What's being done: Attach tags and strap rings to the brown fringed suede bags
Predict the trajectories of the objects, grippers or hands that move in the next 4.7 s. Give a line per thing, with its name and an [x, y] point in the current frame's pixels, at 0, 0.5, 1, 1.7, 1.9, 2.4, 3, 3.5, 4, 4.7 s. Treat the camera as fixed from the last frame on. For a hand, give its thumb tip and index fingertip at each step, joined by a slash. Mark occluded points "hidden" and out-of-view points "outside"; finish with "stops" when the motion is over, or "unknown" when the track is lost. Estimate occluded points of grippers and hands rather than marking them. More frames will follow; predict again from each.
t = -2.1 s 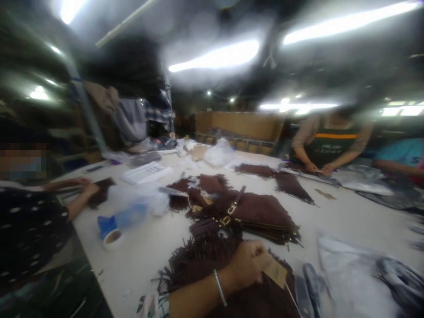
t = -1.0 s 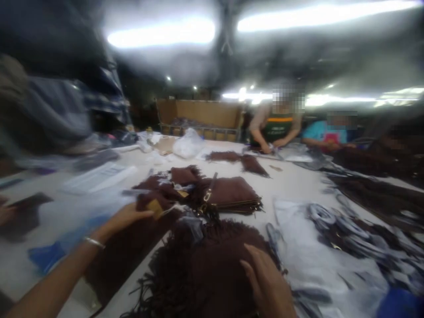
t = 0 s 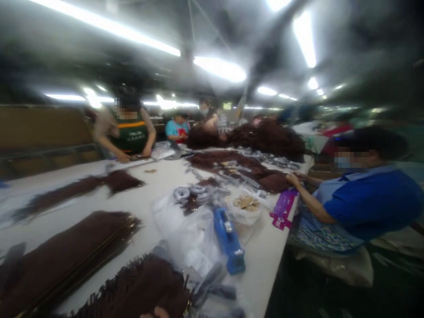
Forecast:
brown fringed suede bag: [139, 292] [139, 292] [139, 292] [139, 292] outside outside outside outside outside outside
kraft paper hang tag: hidden [245, 201] [251, 203] [201, 279] [199, 288] [194, 312] [211, 293] [209, 299] hidden hidden

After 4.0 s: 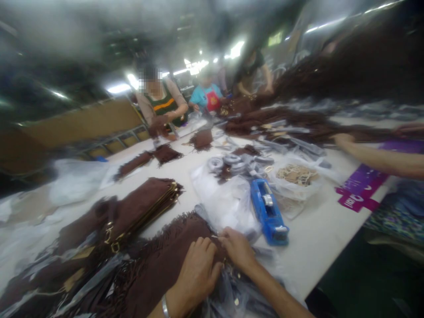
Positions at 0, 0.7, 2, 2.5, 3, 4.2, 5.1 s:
brown fringed suede bag: [162, 268] [166, 267] [168, 259] [163, 278] [157, 281] [154, 290] [153, 285]
left hand: [218, 263]/[217, 258] [222, 262]/[227, 250] [210, 247]/[213, 252] [210, 242]/[213, 241] [212, 239]/[212, 238] [206, 237]/[207, 242] [208, 237]/[209, 242]
right hand: [223, 238]/[222, 242] [220, 228]/[219, 230] [213, 232]/[217, 235] [220, 228]/[224, 227] [223, 230]/[224, 231] [220, 243]/[224, 245] [209, 236]/[212, 241]

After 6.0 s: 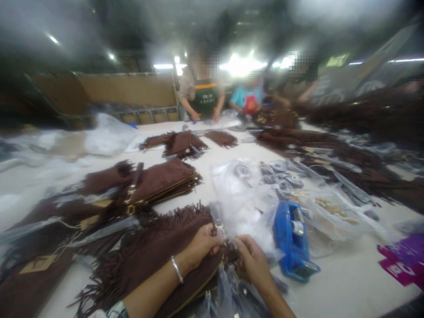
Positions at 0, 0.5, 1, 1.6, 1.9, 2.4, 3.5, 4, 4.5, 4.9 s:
kraft paper hang tag: hidden hidden hidden hidden hidden hidden hidden hidden [237, 263] [236, 246]
left hand: [227, 241]/[223, 237] [222, 240]/[221, 236] [224, 238]/[222, 235] [213, 236]/[211, 230] [219, 245]/[221, 248] [211, 243]/[211, 249] [229, 240]/[227, 245] [228, 245]/[227, 250] [222, 239]/[222, 245] [228, 256]/[235, 240]
right hand: [237, 241]/[236, 247] [230, 243]/[231, 251] [227, 243]/[226, 249] [228, 247]/[226, 253] [227, 247]/[225, 252] [231, 249]/[229, 254] [231, 247]/[224, 249] [233, 244]/[229, 249] [242, 271]/[241, 270] [239, 261]/[231, 254]

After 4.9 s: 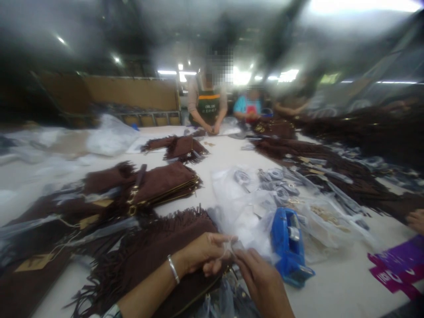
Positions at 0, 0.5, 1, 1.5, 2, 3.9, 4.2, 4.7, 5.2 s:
brown fringed suede bag: [161, 256] [161, 256] [161, 256] [172, 266] [162, 274] [157, 271] [153, 279] [159, 278] [153, 275]
kraft paper hang tag: [237, 248] [222, 252] [208, 256] [193, 260] [189, 252] [221, 245] stops
left hand: [229, 257]/[236, 242] [234, 273]/[238, 265] [216, 239]/[215, 243] [156, 256]/[155, 251] [137, 270]/[137, 253] [203, 262]/[208, 248] [200, 287]/[204, 263] [187, 264]/[194, 263] [187, 256]/[187, 259]
right hand: [240, 262]/[232, 256] [232, 270]/[223, 246] [246, 266]/[242, 263] [234, 262]/[232, 249] [227, 254]/[227, 238] outside/[178, 316] [226, 278]/[217, 273] [209, 286]/[205, 275] [214, 288]/[204, 279]

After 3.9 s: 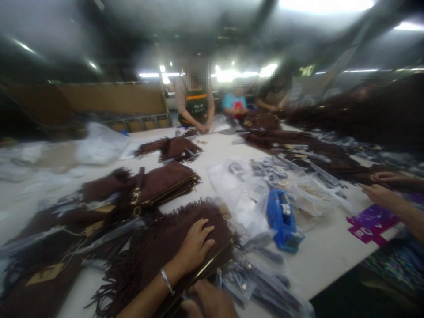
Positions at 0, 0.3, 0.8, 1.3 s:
left hand: [211, 244]/[214, 232] [211, 264]/[212, 245] [197, 246]/[203, 245] [196, 238]/[197, 242]
right hand: [197, 292]/[195, 291] [233, 252]/[224, 251] [219, 262]/[214, 253] [223, 263]/[214, 257]

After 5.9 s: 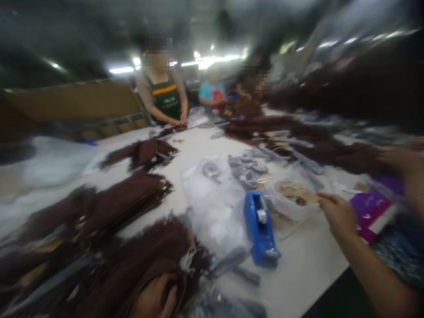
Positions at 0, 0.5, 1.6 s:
brown fringed suede bag: [139, 269] [119, 300] [126, 295]
left hand: [177, 281]/[178, 276] [168, 300]/[175, 293] outside/[179, 293]
right hand: [321, 202]/[319, 197] [322, 199]/[321, 193] [235, 317]/[228, 307]

